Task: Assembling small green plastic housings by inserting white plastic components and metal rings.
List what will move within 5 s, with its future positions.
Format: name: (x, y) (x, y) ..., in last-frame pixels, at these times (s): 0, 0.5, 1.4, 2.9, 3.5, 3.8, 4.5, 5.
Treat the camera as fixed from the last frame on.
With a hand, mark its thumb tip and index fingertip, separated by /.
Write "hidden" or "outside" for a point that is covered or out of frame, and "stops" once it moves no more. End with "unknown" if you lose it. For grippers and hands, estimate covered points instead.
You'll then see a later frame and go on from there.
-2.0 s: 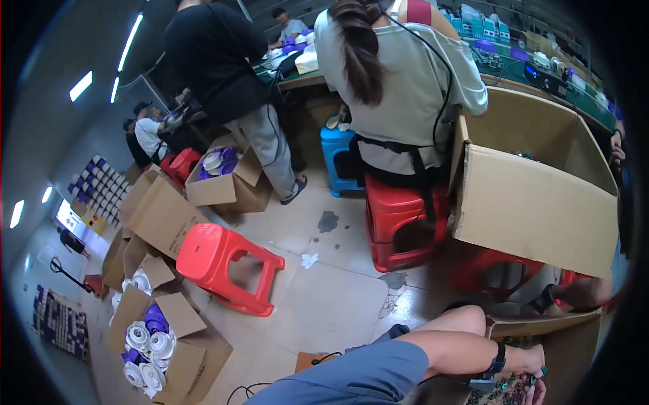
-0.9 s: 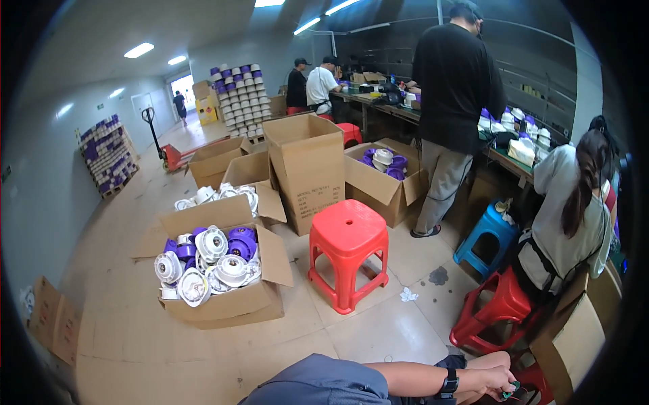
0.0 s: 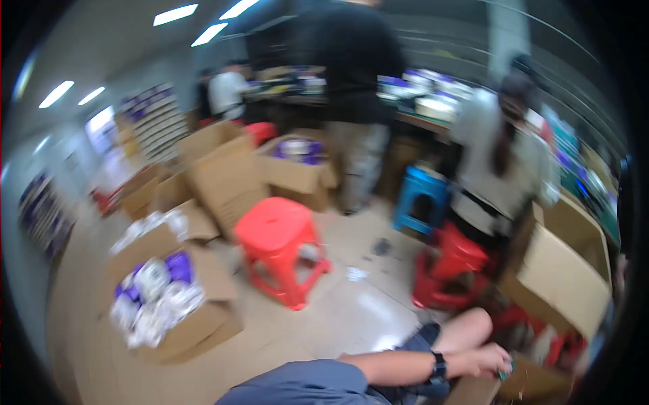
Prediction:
bunch of green ring-shaped discs: (504, 372) outside outside outside outside outside outside outside
left hand: (508, 368)/(506, 372) (545, 402)/(545, 404) outside outside outside outside outside outside
right hand: (470, 377)/(472, 378) outside unknown

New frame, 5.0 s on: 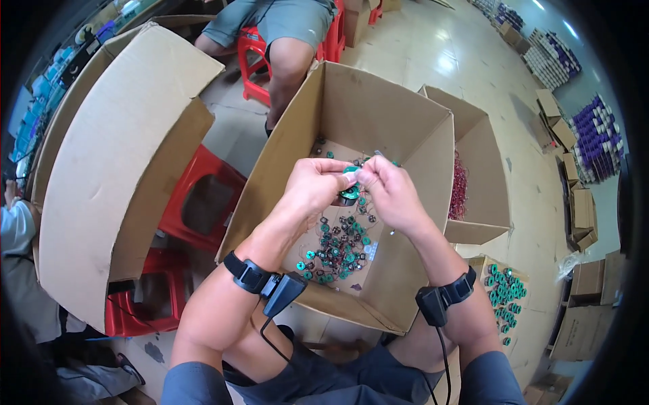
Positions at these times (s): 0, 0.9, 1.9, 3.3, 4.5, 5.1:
bunch of green ring-shaped discs: (350, 184) (345, 179) (345, 176) (310, 185) (321, 176) (312, 169)
left hand: (355, 175)/(355, 172) (346, 172)/(341, 165) (344, 170)/(340, 162) (312, 164)/(315, 161) (317, 167)/(318, 157) (315, 160)/(313, 152)
right hand: (361, 171)/(366, 181) (358, 160)/(362, 168) (359, 156)/(362, 166) (327, 165)/(332, 172) (346, 165)/(347, 178) (465, 137)/(456, 136)

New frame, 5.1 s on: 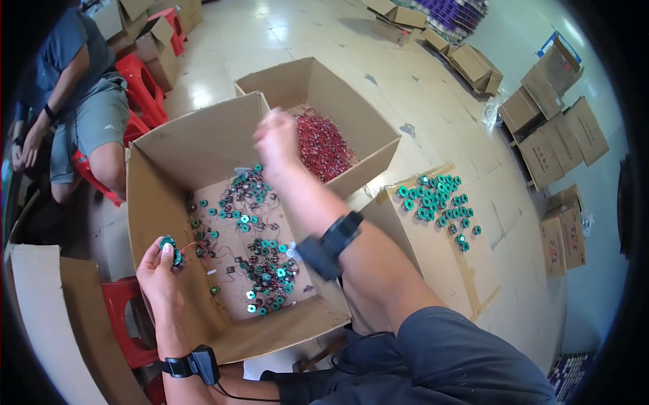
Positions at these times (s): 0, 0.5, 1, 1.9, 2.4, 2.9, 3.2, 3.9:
bunch of green ring-shaped discs: (171, 252) (180, 240) (174, 242) (183, 240) (183, 239) (184, 237) stops
left hand: (166, 245)/(163, 238) (174, 236)/(170, 229) (173, 242)/(167, 229) (188, 240)/(174, 230) (185, 239)/(171, 228) (187, 237)/(174, 226) stops
right hand: (266, 115)/(261, 121) (191, 241)/(192, 241) (189, 230)/(190, 232) (200, 243)/(205, 241) (200, 232)/(205, 235) (205, 237)/(212, 240) (201, 228)/(207, 233) (201, 220)/(206, 224)

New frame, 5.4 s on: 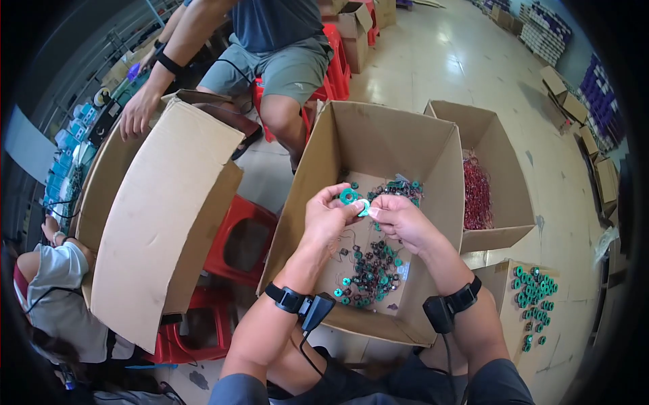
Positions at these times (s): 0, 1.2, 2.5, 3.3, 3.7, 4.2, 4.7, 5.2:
bunch of green ring-shaped discs: (355, 201) (352, 202) (357, 210) (325, 206) (345, 210) (389, 235) (519, 348) (508, 350)
left hand: (362, 204)/(351, 187) (358, 204)/(347, 188) (359, 214)/(354, 195) (331, 210)/(322, 192) (347, 211)/(342, 197) (378, 226)/(387, 219) (516, 347)/(517, 339) (512, 350)/(512, 338)
right hand: (378, 203)/(381, 210) (374, 208)/(376, 211) (370, 199)/(373, 203) (394, 191)/(396, 192) (369, 208)/(368, 185) (396, 253)/(403, 230) (514, 356)/(526, 345) (501, 353)/(507, 348)

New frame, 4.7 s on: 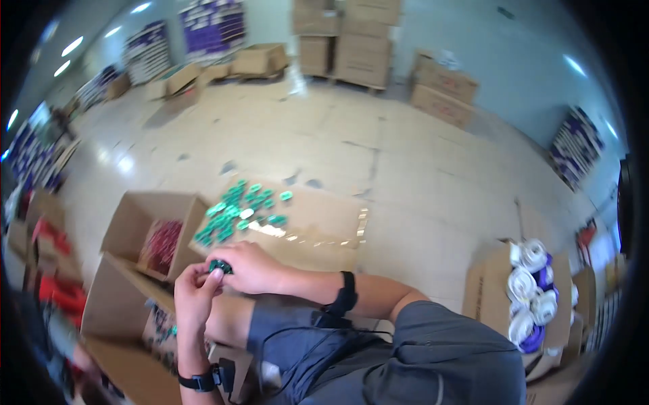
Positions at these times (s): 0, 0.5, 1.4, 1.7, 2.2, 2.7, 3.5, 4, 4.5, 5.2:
bunch of green ring-shaped discs: (219, 267) (293, 236) (278, 230) (274, 239) (267, 251) hidden hidden (250, 251) (274, 239) (149, 292)
left hand: (216, 272)/(214, 267) (228, 270)/(224, 266) (167, 275)/(169, 275) (176, 277)/(179, 278) (216, 249)/(209, 237) (230, 252)/(228, 240) (233, 252)/(234, 239) (236, 251)/(234, 239) (192, 259)/(183, 256) unknown
right hand: (222, 275)/(213, 262) (294, 245)/(291, 238) (278, 237)/(270, 228) (275, 243)/(269, 234) (263, 259)/(265, 242) (237, 252)/(243, 237) (240, 256)/(243, 244) (249, 258)/(250, 246) (271, 251)/(271, 240) (157, 304)/(150, 295)

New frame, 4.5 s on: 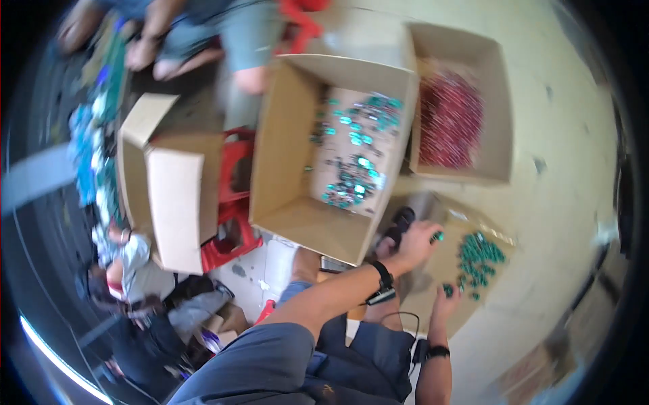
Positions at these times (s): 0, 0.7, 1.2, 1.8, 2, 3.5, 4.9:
bunch of green ring-shaped discs: (448, 291) (393, 221) (375, 230) (380, 238) (356, 209) (185, 139) hidden
stack of green ring-shaped discs: (437, 237) (135, 190) (185, 192) (192, 212) (194, 209) (187, 191) hidden
left hand: (435, 241)/(439, 229) (136, 189)/(130, 180) (185, 188)/(184, 191) (195, 207)/(193, 211) (197, 205)/(194, 209) (187, 187)/(183, 187) (248, 174)/(253, 162)
right hand: (439, 288)/(449, 285) (384, 229)/(391, 216) (364, 237)/(374, 225) (373, 242)/(381, 230) (346, 217)/(356, 206) (184, 146)/(187, 136) (381, 250)/(390, 248)

